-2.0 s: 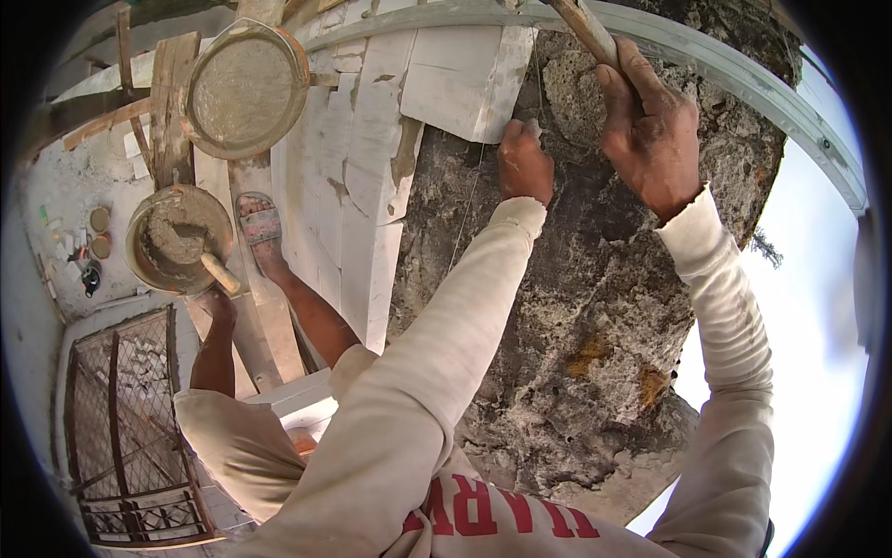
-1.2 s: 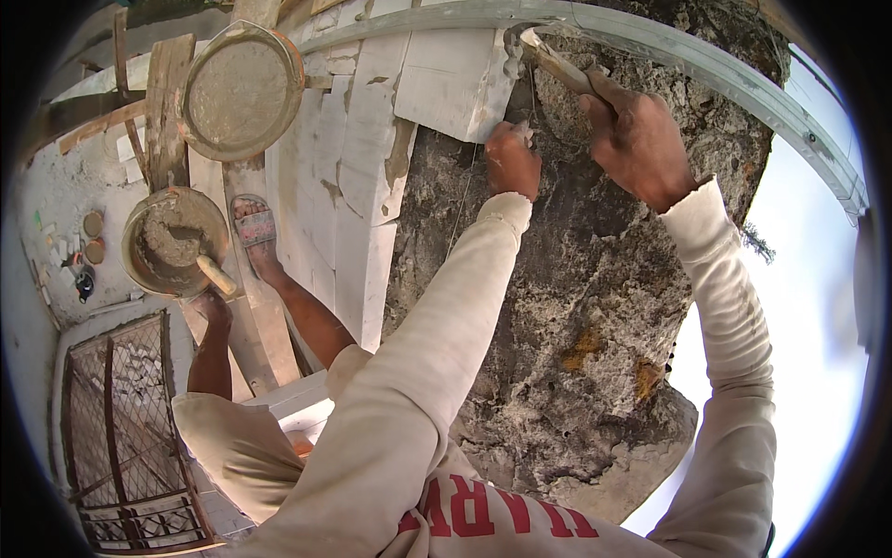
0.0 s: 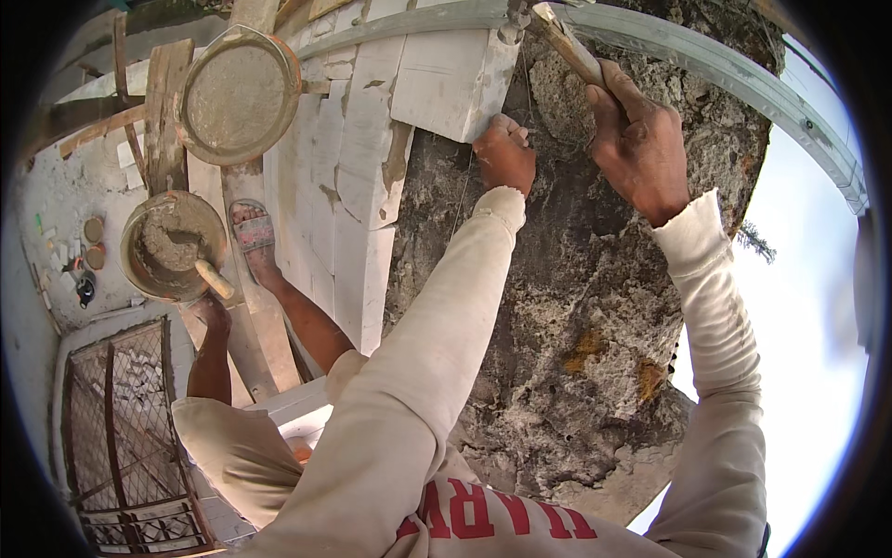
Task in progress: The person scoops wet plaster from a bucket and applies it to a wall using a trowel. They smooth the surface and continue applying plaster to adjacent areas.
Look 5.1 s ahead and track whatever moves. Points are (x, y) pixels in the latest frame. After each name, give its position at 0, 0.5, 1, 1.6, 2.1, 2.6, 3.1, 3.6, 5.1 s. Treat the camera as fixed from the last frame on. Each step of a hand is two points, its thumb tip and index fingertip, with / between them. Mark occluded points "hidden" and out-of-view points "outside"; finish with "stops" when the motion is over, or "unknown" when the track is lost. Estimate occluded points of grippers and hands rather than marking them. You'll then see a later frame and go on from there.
claw hammer with wooden handle: (571, 50) (559, 113) (561, 52) (549, 104) (576, 132) (716, 295) (726, 297) (714, 280) (696, 281)
left hand: (525, 135)/(522, 133) (523, 136)/(523, 140) (519, 138)/(518, 138) (519, 130)/(518, 133) (512, 126)/(510, 128) (514, 132)/(518, 115) (511, 90)/(505, 46) (490, 99)/(486, 66) (441, 179)/(440, 151)
right hand: (594, 102)/(592, 81) (590, 146)/(589, 128) (587, 95)/(585, 78) (572, 128)/(562, 88) (597, 177)/(605, 164) (704, 319)/(699, 312) (724, 308)/(701, 307) (721, 298)/(701, 295) (708, 301)/(699, 303)

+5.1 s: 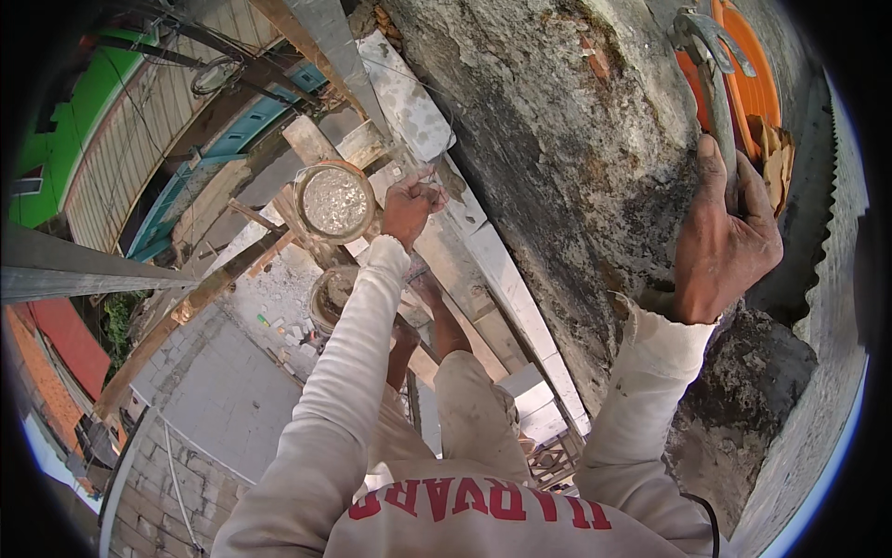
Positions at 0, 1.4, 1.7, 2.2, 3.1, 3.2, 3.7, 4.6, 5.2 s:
claw hammer with wooden handle: (718, 114) (722, 113) (720, 102) (704, 96) (694, 124) (692, 118) (708, 141) stops
bucket of thick plaster: (337, 297) (337, 297) (337, 297) (337, 297) (337, 297) (337, 297) (337, 297) (338, 294) (322, 354)
trowel with wooden handle: (370, 302) (370, 302) (370, 302) (370, 302) (370, 302) (370, 302) (370, 302) (383, 260) (405, 72)
left hand: (435, 191)/(433, 169) (455, 145)/(459, 149) (450, 118)/(455, 124) (434, 111)/(441, 115) (280, 384)/(287, 384) (292, 380)/(300, 381) (369, 375)/(373, 375) (361, 318)/(361, 311) (355, 380)/(350, 370)
right hand: (709, 138)/(731, 147) (698, 143)/(733, 136) (712, 139)/(727, 147) (703, 137)/(717, 139) (700, 182)/(718, 151) (715, 176)/(737, 154) (387, 320)/(392, 304) (402, 290)/(408, 280) (419, 80)/(427, 87)

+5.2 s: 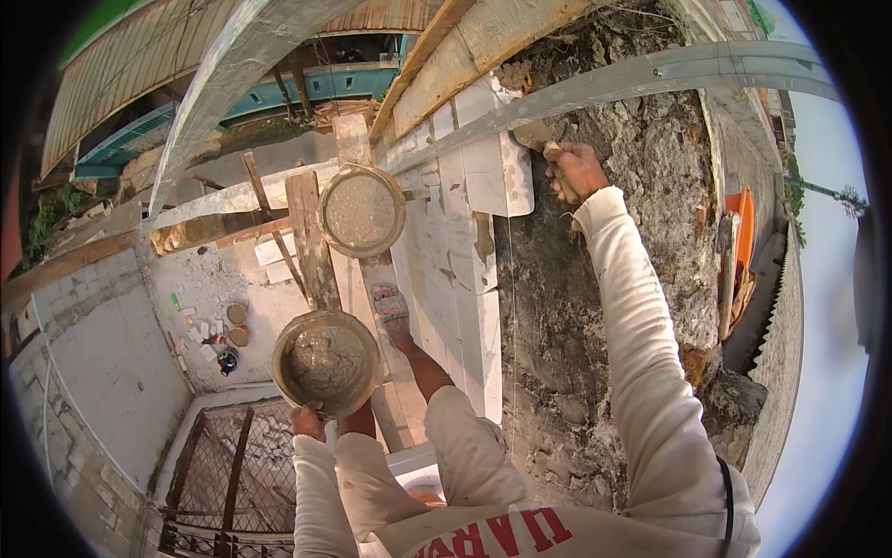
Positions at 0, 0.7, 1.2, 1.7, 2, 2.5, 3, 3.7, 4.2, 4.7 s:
bucket of thick plaster: (325, 363) (366, 390) (430, 377) (588, 435) (613, 397) (567, 367) (425, 507) (570, 386) (673, 381) (619, 377)
trowel with wooden handle: (541, 141) (539, 92) (539, 363) (530, 389) (590, 408) (770, 269) (722, 296) (632, 335) (604, 377) (763, 295)
left hand: (317, 403)/(308, 391) (353, 437)/(345, 424) (377, 406)/(368, 393) (439, 424)/(433, 396) (463, 401)/(450, 379) (426, 391)/(407, 353) (337, 475)/(318, 442) (426, 389)/(410, 374) (493, 395)/(489, 365) (457, 394)/(443, 361)
right hand: (549, 154)/(547, 161) (550, 124)/(550, 141) (569, 391)/(568, 372) (533, 403)/(525, 386) (596, 426)/(585, 404) (767, 291)/(760, 299) (720, 50)/(725, 50) (618, 391)/(629, 375) (597, 405)/(587, 386) (755, 329)/(741, 333)

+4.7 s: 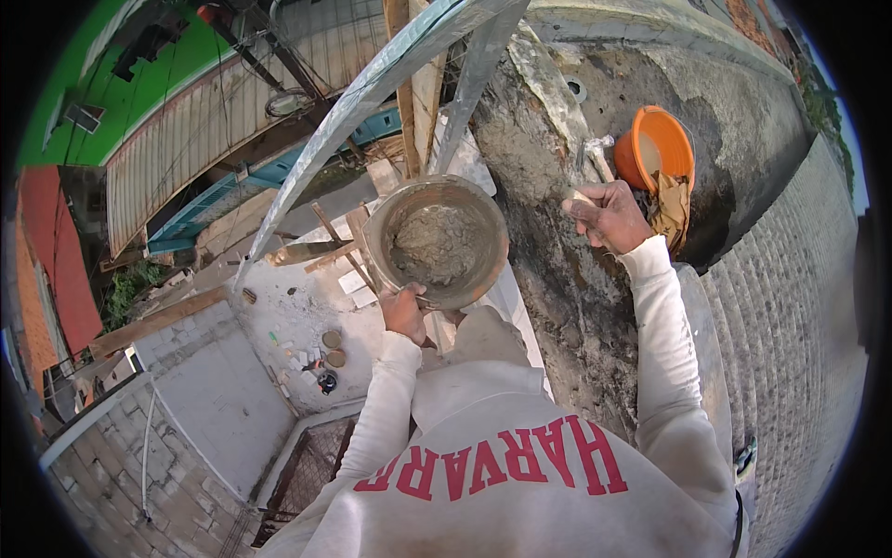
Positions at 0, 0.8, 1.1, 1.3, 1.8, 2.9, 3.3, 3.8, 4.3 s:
bucket of thick plaster: (438, 243) (355, 338) (393, 305) (433, 270) (471, 248) (422, 226) (346, 320) (341, 353) (364, 322)
trowel with wooden handle: (548, 181) (550, 105) (549, 82) (501, 231) (513, 250) (574, 173) (579, 22) (542, 14) (509, 9)
left hand: (418, 288)/(411, 274) (355, 382)/(340, 367) (386, 348)/(374, 332) (408, 308)/(403, 295) (425, 275)/(423, 245) (396, 275)/(389, 260) (337, 367)/(322, 351) (343, 400)/(327, 383) (354, 372)/(340, 350)
right hand: (569, 205)/(570, 213) (533, 32)/(547, 26) (560, 108)/(565, 106) (534, 255)/(538, 241) (518, 276)/(521, 260) (604, 191)/(603, 199) (594, 17)/(596, 29) (518, 12)/(537, 14) (501, 27)/(523, 25)

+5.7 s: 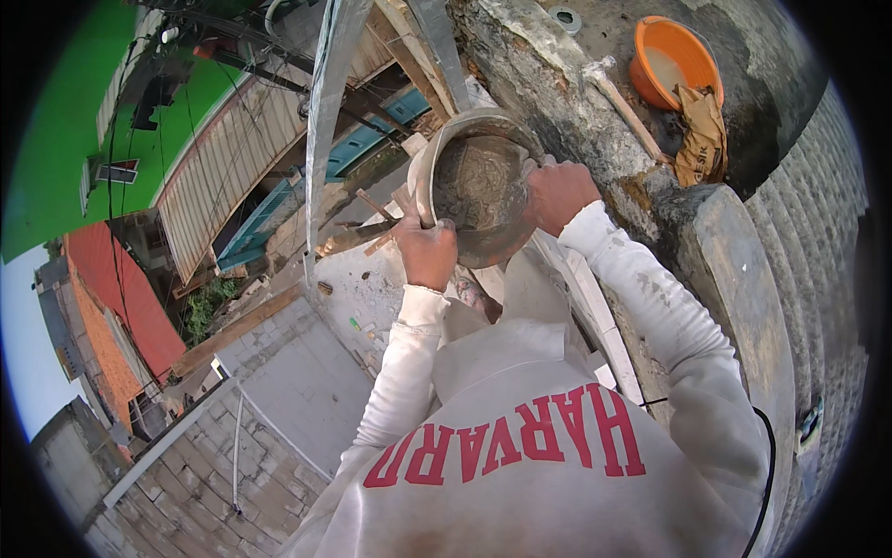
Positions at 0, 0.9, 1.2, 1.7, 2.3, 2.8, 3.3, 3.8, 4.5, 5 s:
bucket of thick plaster: (478, 187) (478, 170) (476, 144) (414, 226) (418, 249) (492, 189) (493, 212) (466, 203) (416, 225) (378, 324)
trowel with wooden handle: (513, 170) (504, 195) (543, 119) outside (518, 12) (507, 177) (512, 228) (481, 224) (562, 4) outside
left hand: (442, 224)/(432, 192) (448, 217)/(433, 189) (450, 196)/(436, 175) (403, 278)/(389, 263) (411, 296)/(396, 283) (455, 224)/(445, 198) (453, 244)/(444, 207) (432, 250)/(422, 227) (405, 276)/(390, 260) (385, 364)/(367, 353)
right hand: (535, 207)/(541, 191) (532, 215)/(545, 224) (578, 142)/(586, 155) outside (522, 26)/(525, 36) (530, 204)/(534, 189) (536, 243)/(541, 242) (507, 242)/(520, 253) (589, 7)/(600, 24) outside

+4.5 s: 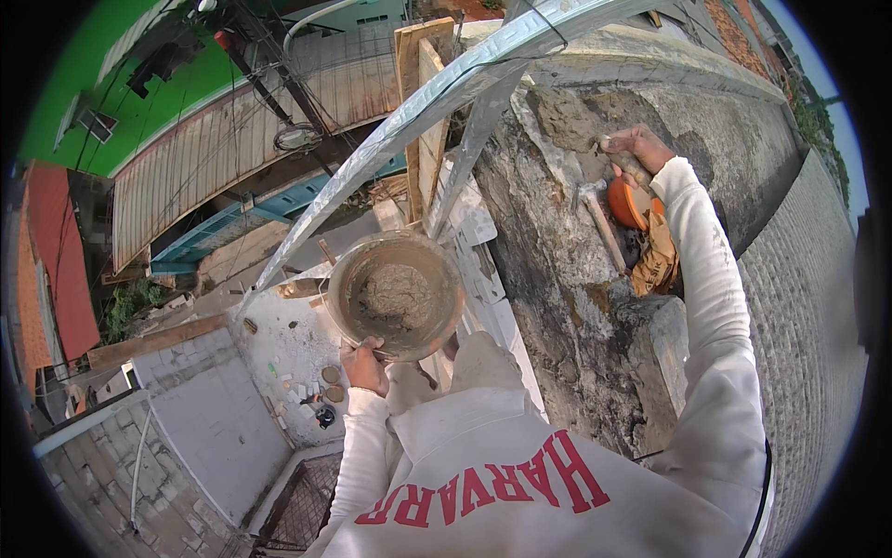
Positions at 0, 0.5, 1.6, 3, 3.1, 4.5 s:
bucket of thick plaster: (396, 296) (334, 383) (493, 288) (462, 233) (457, 232) (435, 292)
trowel with wooden handle: (585, 133) (483, 60) (510, 277) (514, 255) (524, 250) (497, 292)
left hand: (376, 342)/(364, 324) (338, 424)/(319, 409) (444, 298)/(449, 270) (425, 275)/(415, 253) (422, 276)/(412, 255) (401, 328)/(394, 302)
right hand: (606, 141)/(609, 156) (515, 74)/(523, 70) (517, 312)/(522, 298) (537, 269)/(538, 292) (546, 261)/(546, 282) (517, 314)/(524, 307)

